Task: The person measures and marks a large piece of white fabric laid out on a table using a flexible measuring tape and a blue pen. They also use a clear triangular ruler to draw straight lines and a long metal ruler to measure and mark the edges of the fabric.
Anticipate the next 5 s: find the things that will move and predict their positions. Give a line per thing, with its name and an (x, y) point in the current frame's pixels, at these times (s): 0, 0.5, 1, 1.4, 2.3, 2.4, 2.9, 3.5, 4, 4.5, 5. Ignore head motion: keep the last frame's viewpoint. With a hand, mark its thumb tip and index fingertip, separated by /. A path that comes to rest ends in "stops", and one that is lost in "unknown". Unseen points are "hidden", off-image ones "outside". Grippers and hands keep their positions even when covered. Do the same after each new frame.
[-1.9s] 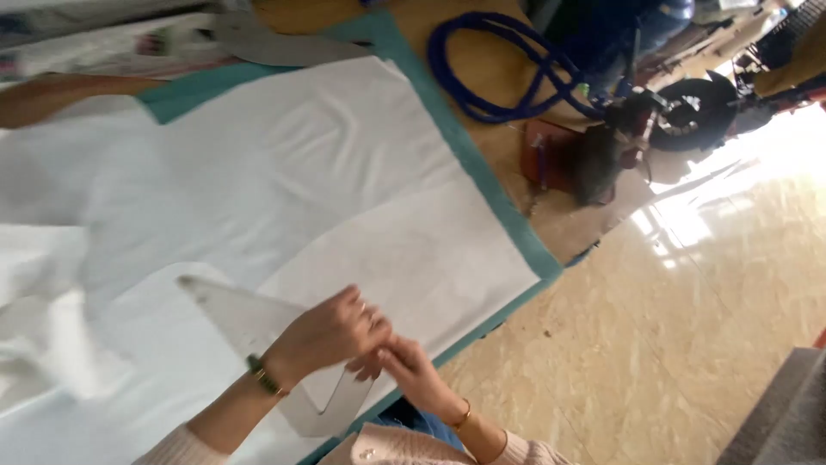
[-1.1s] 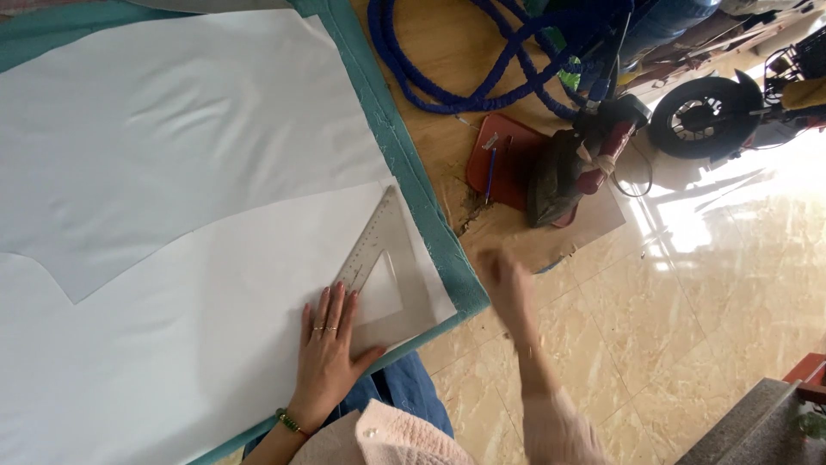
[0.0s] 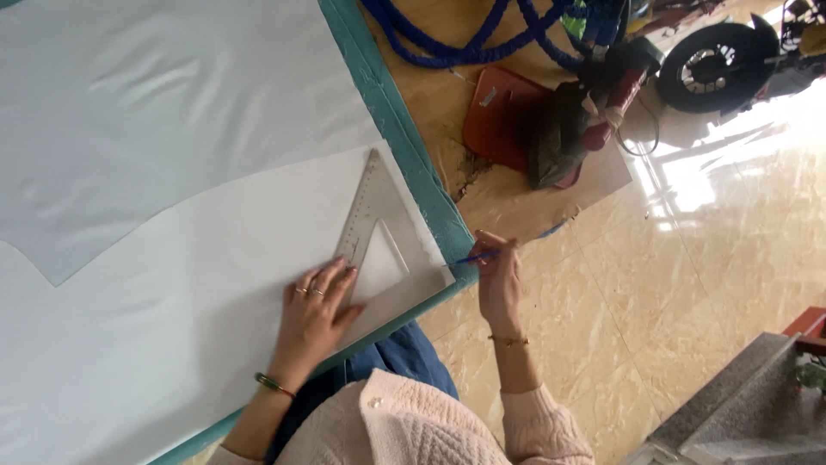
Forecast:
clear triangular ruler: (382, 248) (377, 258) (376, 264) (378, 265) (374, 256) (376, 254) (382, 254) (368, 264) (372, 263) (368, 252) (386, 37)
blue pen: (475, 258) (508, 277) (496, 274) (456, 246) (395, 167) (398, 167) (457, 291) (468, 293) (460, 281) (438, 233) (446, 97)
left hand: (367, 308)/(356, 270) (359, 311)/(355, 271) (360, 314)/(354, 275) (375, 299)/(360, 269) (416, 263)/(387, 206) (416, 263)/(387, 206) (417, 264)/(388, 205) (373, 250)/(361, 218) (336, 324)/(325, 287) (331, 329)/(315, 283) (303, 316)/(263, 283)
right hand: (517, 241)/(480, 235) (549, 274)/(515, 272) (535, 271)/(506, 270) (492, 246)/(470, 243) (408, 168)/(398, 162) (411, 168)/(399, 163) (473, 299)/(458, 300) (465, 259)/(447, 262) (445, 239)/(429, 234) (420, 232)/(401, 239) (441, 51)/(437, 55)

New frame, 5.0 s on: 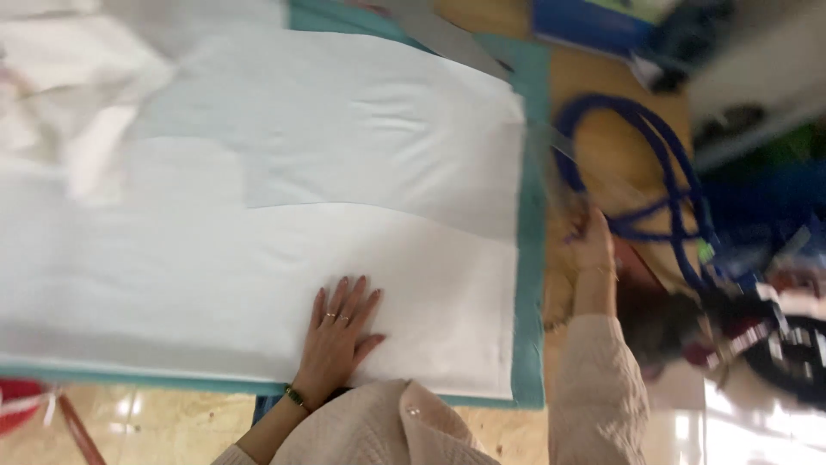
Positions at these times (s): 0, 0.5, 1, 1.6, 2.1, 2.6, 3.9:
clear triangular ruler: (558, 174) (585, 170) (565, 166) stops
blue pen: (572, 238) (594, 224) hidden hidden outside hidden (306, 323)
white measuring tape: hidden hidden outside outside outside outside (72, 214)
crumpled white cloth: (77, 103) (77, 103) (77, 103) (59, 103) (2, 50) outside outside
left hand: (384, 335)/(379, 291) (187, 298)/(135, 273) outside (91, 199)/(73, 156) (77, 171)/(69, 135) outside (239, 383)/(259, 367)
right hand: (588, 204)/(584, 205) (581, 221)/(585, 207) (313, 231)/(310, 202) (114, 177)/(64, 157) outside (144, 90)/(148, 39) (281, 323)/(275, 331)

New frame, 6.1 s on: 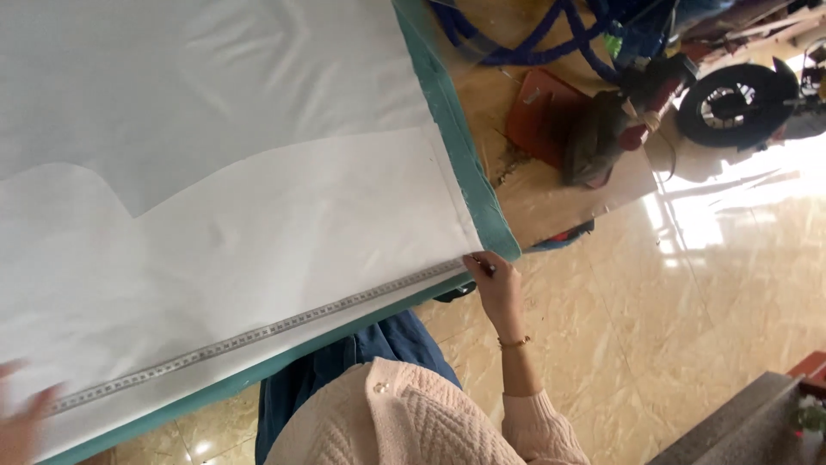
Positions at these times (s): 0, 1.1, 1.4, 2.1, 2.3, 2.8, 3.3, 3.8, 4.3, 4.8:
blue pen: (488, 267) (521, 289) (516, 286) (490, 271) (486, 262) (482, 264) (477, 264) (493, 255) (489, 255) (416, 289)
white measuring tape: (258, 335) (277, 328) (279, 326) (279, 324) (275, 326) (273, 326) (270, 325) (255, 338) (234, 352) (206, 361)
right hand: (466, 257)/(469, 257) (568, 299)/(515, 276) (547, 284)/(507, 275) (476, 262)/(475, 264) (470, 255)/(468, 258) (462, 257)/(465, 262) (463, 259)/(467, 264) (475, 247)/(474, 258) (476, 248)/(478, 261) (397, 286)/(396, 292)

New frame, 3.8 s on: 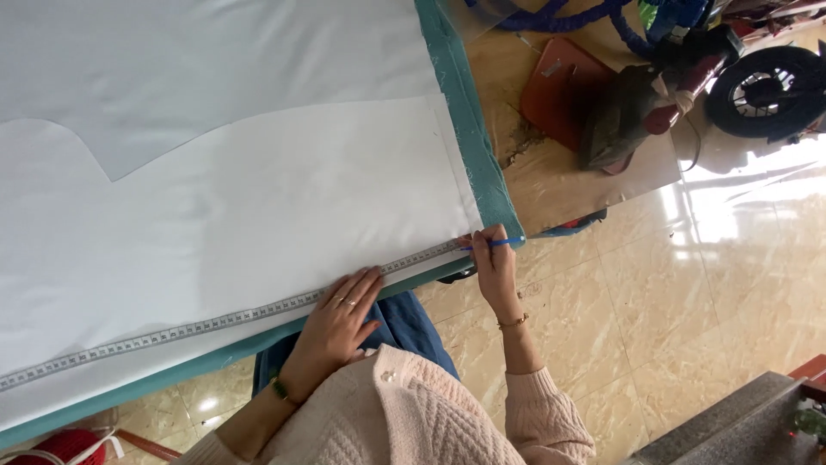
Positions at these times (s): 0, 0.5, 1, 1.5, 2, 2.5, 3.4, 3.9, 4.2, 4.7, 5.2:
blue pen: (497, 243) (493, 243) (412, 274) (379, 286) (386, 271) (388, 270) (382, 275) (382, 273) (383, 273) (272, 323) (269, 323)
white measuring tape: (237, 318) (218, 329) (191, 335) (158, 343) (145, 347) (62, 384) (11, 423) (65, 390) (40, 404) (26, 414) (34, 406)
left hand: (387, 323)/(387, 279) (352, 333)/(348, 294) (353, 330)/(350, 294) (350, 332)/(345, 302) (349, 332)/(335, 298) (233, 377)/(188, 344) outside (265, 398)/(251, 346) (244, 384)/(222, 344) (237, 381)/(216, 347) (235, 379)/(217, 347)
right hand: (478, 233)/(477, 245) (480, 235)/(481, 248) (392, 270)/(391, 276) (356, 284)/(362, 290) (367, 268)/(369, 280) (369, 265)/(371, 278) (365, 265)/(364, 280) (367, 263)/(365, 276) (366, 262)/(365, 278) (253, 320)/(257, 329) (251, 319)/(260, 328)

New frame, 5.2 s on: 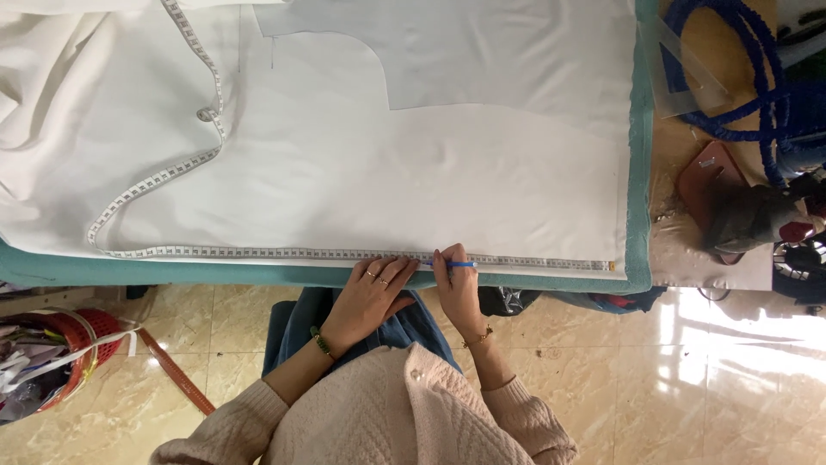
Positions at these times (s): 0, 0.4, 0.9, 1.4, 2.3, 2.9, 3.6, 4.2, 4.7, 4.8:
blue pen: (452, 264) (469, 254) (469, 252) (386, 233) (259, 248) (367, 277) (617, 275) (633, 168) (607, 182) (602, 183)
white measuring tape: (261, 252) (253, 254) (239, 255) (222, 255) (214, 256) (240, 254) (388, 257) (448, 140) (463, 137) (465, 136)
left hand: (415, 298)/(417, 265) (368, 293)/(364, 256) (212, 286)/(179, 246) (222, 292)/(196, 253) (219, 289)/(197, 251) (214, 286)/(188, 250) (351, 266)/(337, 250) (355, 127)/(338, 131) (343, 126)/(328, 130) (349, 123)/(333, 121)
right hand: (439, 255)/(441, 265) (455, 243)/(451, 256) (454, 243)/(450, 257) (369, 227)/(369, 234) (235, 246)/(245, 255) (351, 264)/(336, 268) (602, 265)/(617, 268) (619, 164)/(620, 172) (607, 175)/(629, 155) (604, 177)/(623, 158)

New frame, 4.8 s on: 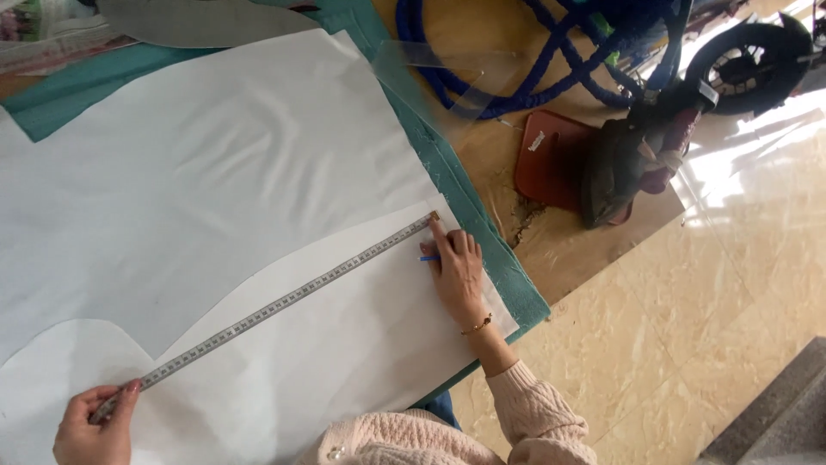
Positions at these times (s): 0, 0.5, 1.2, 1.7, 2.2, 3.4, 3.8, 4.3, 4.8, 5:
blue pen: (430, 258) (429, 259) (430, 261) (454, 240) (488, 223) (463, 223) (445, 222) stops
left hand: (137, 381)/(119, 391) (416, 292)/(407, 252) (427, 292)/(412, 245) (428, 271)/(415, 232) (426, 270)/(415, 233) (426, 273)/(411, 235) stops
right hand: (429, 247)/(432, 222) (424, 246)/(432, 223) (424, 247)/(432, 224) (449, 241)/(448, 221) (499, 218)/(474, 210) (456, 212)/(447, 220) (439, 214)/(433, 226) stops

